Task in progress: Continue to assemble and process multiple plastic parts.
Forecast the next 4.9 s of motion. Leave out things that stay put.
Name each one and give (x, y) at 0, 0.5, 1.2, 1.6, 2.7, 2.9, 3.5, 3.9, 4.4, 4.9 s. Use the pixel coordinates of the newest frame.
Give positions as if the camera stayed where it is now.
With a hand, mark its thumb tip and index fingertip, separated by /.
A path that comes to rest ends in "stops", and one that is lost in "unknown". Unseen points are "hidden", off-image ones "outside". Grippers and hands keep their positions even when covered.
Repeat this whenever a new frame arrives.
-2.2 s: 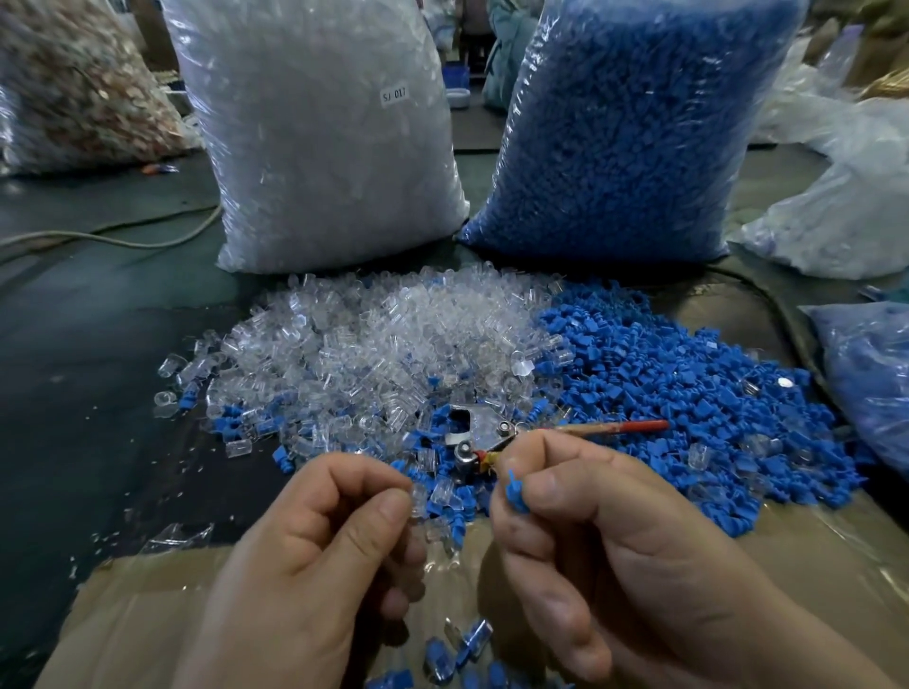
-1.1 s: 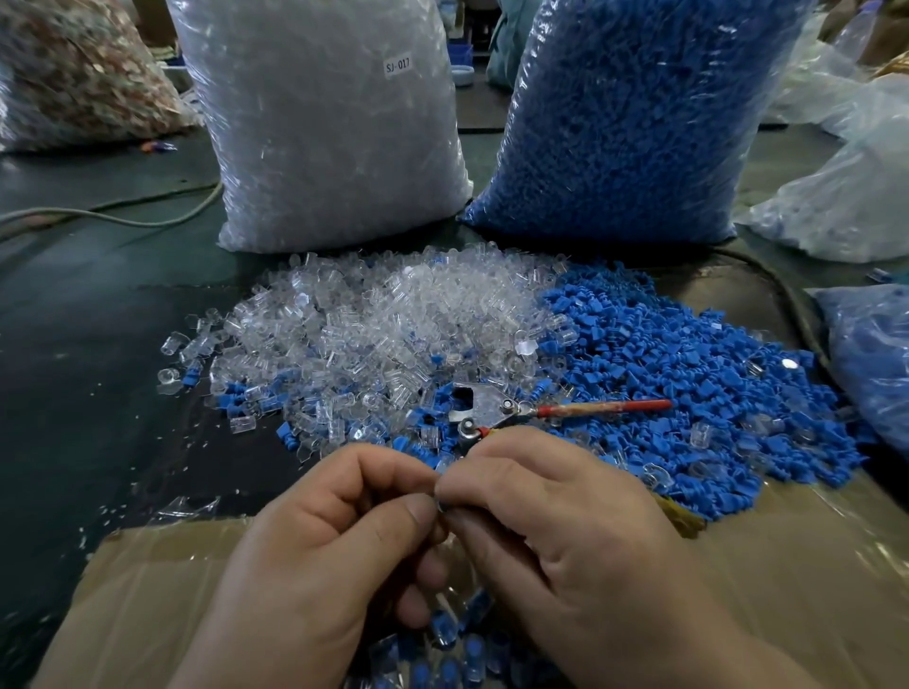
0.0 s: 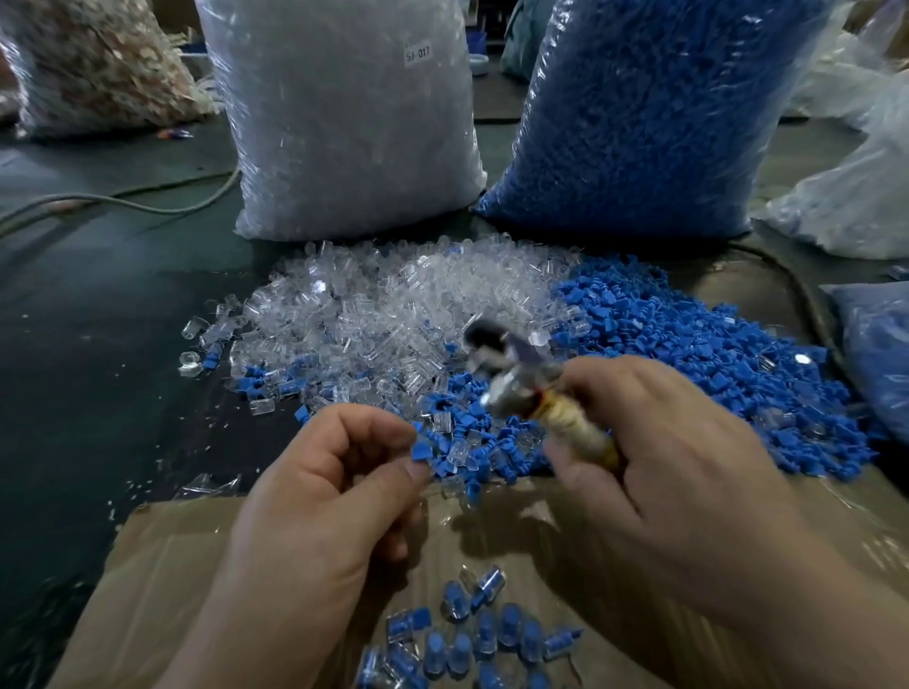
pliers with red and yellow handles: (547, 395) (510, 465) (522, 456) (518, 429) (525, 419) stops
small blue plastic part: (420, 450) (429, 459) (406, 447) (448, 474) hidden hidden hidden hidden hidden hidden
small blue plastic part: hidden hidden hidden hidden hidden hidden hidden (459, 496) (465, 484) (456, 472)
small clear plastic cap: hidden hidden hidden hidden hidden hidden hidden hidden (450, 482) (432, 457)
left hand: (430, 494)/(418, 445) (436, 496)/(427, 450) (408, 464)/(405, 441) (442, 481)/(444, 459) (461, 541)/(462, 549) (428, 555)/(431, 531) (420, 535)/(435, 492) (435, 509)/(431, 504) (429, 469)/(435, 458) (425, 477)/(413, 463)
right hand: (545, 439)/(544, 411) (527, 519)/(519, 435) (502, 497)/(531, 434) (492, 471)/(511, 426) (499, 496)/(528, 516) (479, 511)/(509, 489) (449, 541)/(466, 481) (453, 496)/(468, 496) (459, 492)/(485, 496) (457, 479)/(470, 493)

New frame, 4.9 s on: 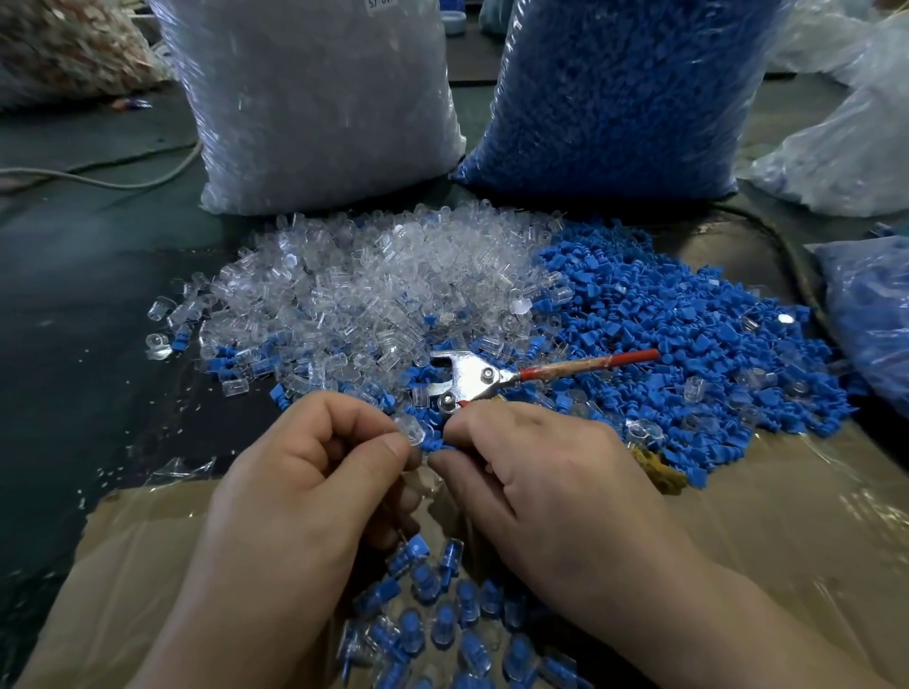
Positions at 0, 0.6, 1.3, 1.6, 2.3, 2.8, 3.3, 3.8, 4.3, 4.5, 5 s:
pliers with red and yellow handles: (503, 385) (503, 385) (503, 385) (500, 390) (473, 425) (477, 435) (488, 417) (488, 375) (515, 383) stops
small blue plastic part: (432, 445) (435, 457) (419, 442) (399, 424) (380, 426) (387, 430) (355, 413) (431, 457) (430, 459) (440, 462) hidden
small clear plastic cap: (409, 430) (428, 450) hidden hidden hidden hidden hidden hidden hidden hidden hidden
left hand: (400, 451)/(391, 438) (414, 470)/(416, 450) (422, 471)/(409, 422) (405, 455)/(392, 414) (388, 451)/(385, 402) (402, 441)/(380, 408) (365, 430)/(349, 412) (426, 468)/(430, 434) (407, 443)/(416, 472) (435, 462)/(435, 465) (457, 545)/(457, 514)
right hand: (432, 451)/(448, 465) (437, 467)/(449, 469) (458, 452)/(445, 383) (505, 439)/(525, 350) (484, 477)/(491, 396) (475, 487)/(486, 409) (477, 462)/(507, 394) (454, 449)/(472, 409) (447, 456)/(451, 466) (432, 459)/(449, 497) (435, 514)/(451, 505)

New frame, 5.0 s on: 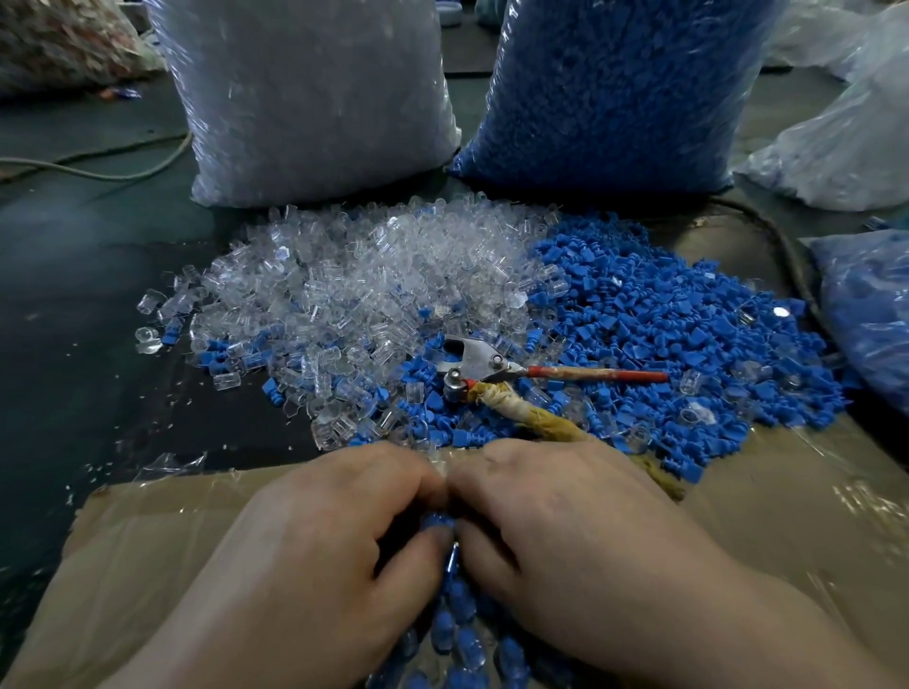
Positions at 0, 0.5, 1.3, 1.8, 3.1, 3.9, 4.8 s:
small clear plastic cap: hidden hidden hidden (415, 470) (419, 441) (399, 418) (407, 432)
left hand: (450, 538)/(450, 508) (408, 474)/(401, 428) (412, 475)/(428, 456) (402, 478)/(396, 482) (427, 469)/(417, 441) (407, 451)/(388, 398) (412, 456)/(411, 406)
right hand: (427, 507)/(443, 499) (408, 466)/(421, 431) (410, 457)/(436, 468) (435, 436)/(444, 403) (466, 440)/(454, 409) (459, 388)/(442, 385) (419, 445)/(403, 403)

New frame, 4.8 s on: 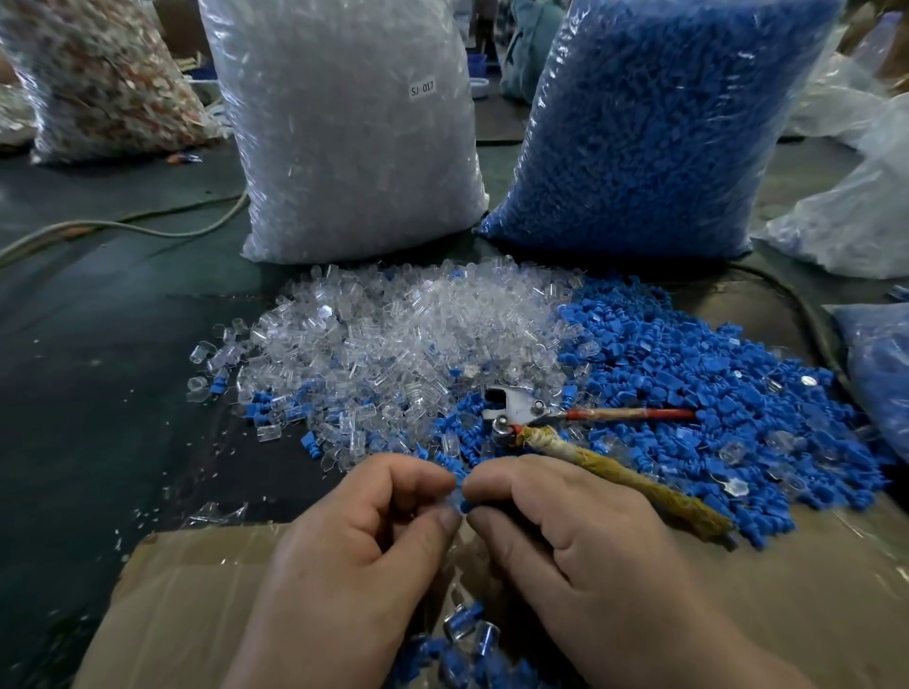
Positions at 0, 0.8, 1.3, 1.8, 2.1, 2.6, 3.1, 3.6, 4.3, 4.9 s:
pliers with red and yellow handles: (548, 425) (550, 427) (550, 405) (530, 448) (514, 503) (528, 508) (550, 472) (549, 463) stops
small blue plastic part: (457, 499) (452, 504) (432, 492) (429, 484) (435, 472) (441, 496) (419, 485) (471, 519) (500, 557) hidden
left hand: (456, 526)/(451, 471) (449, 524)/(451, 496) (431, 511)/(425, 479) (425, 500)/(423, 468) (424, 502)/(428, 481) (435, 542)/(437, 488) (417, 500)/(414, 482) (469, 524)/(461, 488) (505, 558)/(495, 554) (478, 607)/(461, 596)
right hand: (464, 516)/(448, 473) (536, 470)/(563, 367) (545, 458)/(571, 383) (520, 546)/(533, 429) (534, 565)/(509, 455) (534, 568)/(521, 466) (552, 522)/(553, 432) (480, 537)/(498, 524) (505, 570)/(527, 628) (474, 593)/(501, 582)

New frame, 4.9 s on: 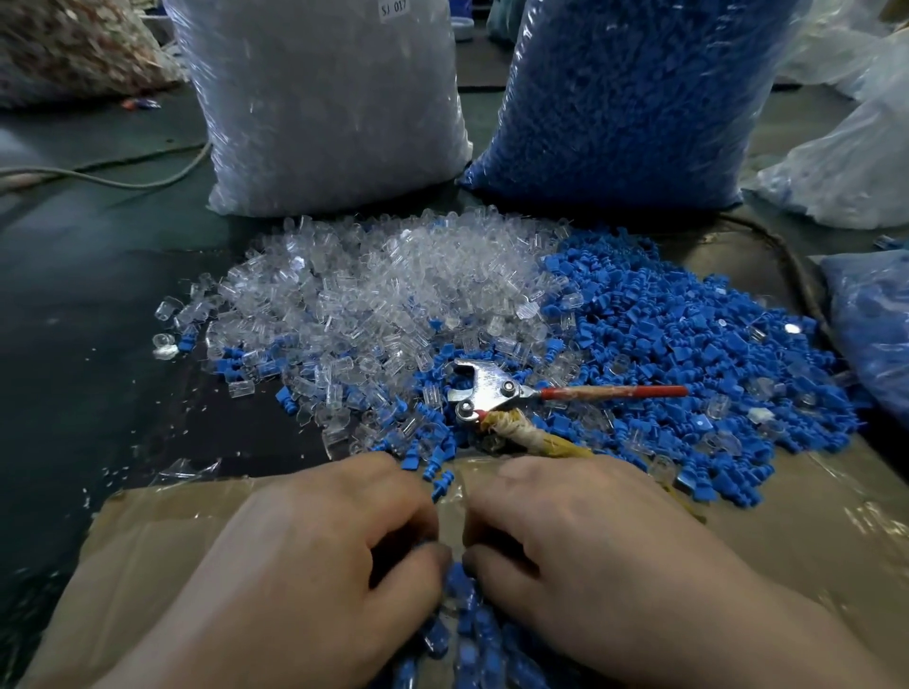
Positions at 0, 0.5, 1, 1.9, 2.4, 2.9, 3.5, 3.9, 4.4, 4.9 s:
pliers with red and yellow handles: (520, 406) (520, 406) (520, 406) (520, 406) (520, 406) (520, 406) (520, 406) (512, 404) (544, 345) (487, 442)
small blue plastic part: hidden hidden hidden (442, 465) (450, 445) (436, 460) (427, 453) (393, 453) (396, 435) (398, 439)
left hand: (448, 546)/(431, 537) (417, 484)/(415, 442) (398, 486)/(414, 461) (430, 490)/(420, 440) (459, 477)/(412, 442) (444, 479)/(436, 446) (444, 512)/(435, 459) (395, 496)/(385, 446) (407, 476)/(388, 428) (400, 454)/(383, 413)
right hand: (442, 532)/(472, 523) (457, 489)/(439, 475) (411, 501)/(430, 486) (451, 466)/(438, 465) (463, 451)/(452, 445) (442, 452)/(432, 442) (441, 474)/(412, 429) (517, 455)/(526, 362) (532, 389)/(546, 372) (500, 502)/(501, 419)

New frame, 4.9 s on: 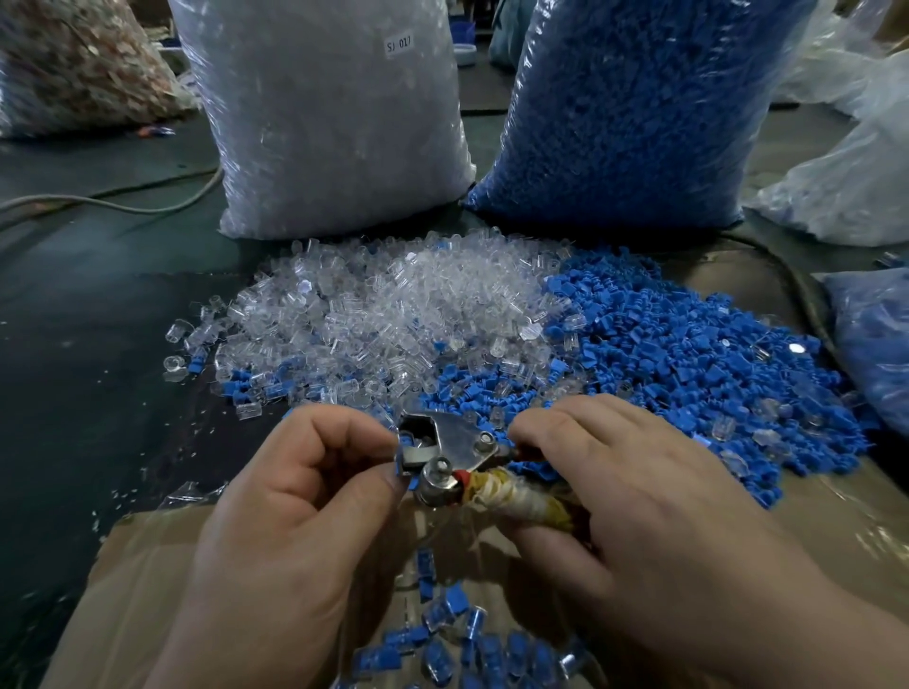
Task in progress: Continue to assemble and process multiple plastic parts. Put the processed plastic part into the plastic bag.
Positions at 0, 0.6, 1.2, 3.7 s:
pliers with red and yellow handles: (494, 467) (506, 460) (516, 436) (516, 436)
small blue plastic part: (406, 466) (394, 455) (453, 488) hidden
handful of assembled blue and clear parts: (463, 646) (463, 646) (463, 646) outside
left hand: (408, 482)/(392, 439) (423, 479)/(381, 442) (446, 505)/(453, 479) outside/(485, 547)
right hand: (509, 530)/(508, 444) (497, 514)/(516, 441) (449, 489)/(474, 491) outside/(445, 531)

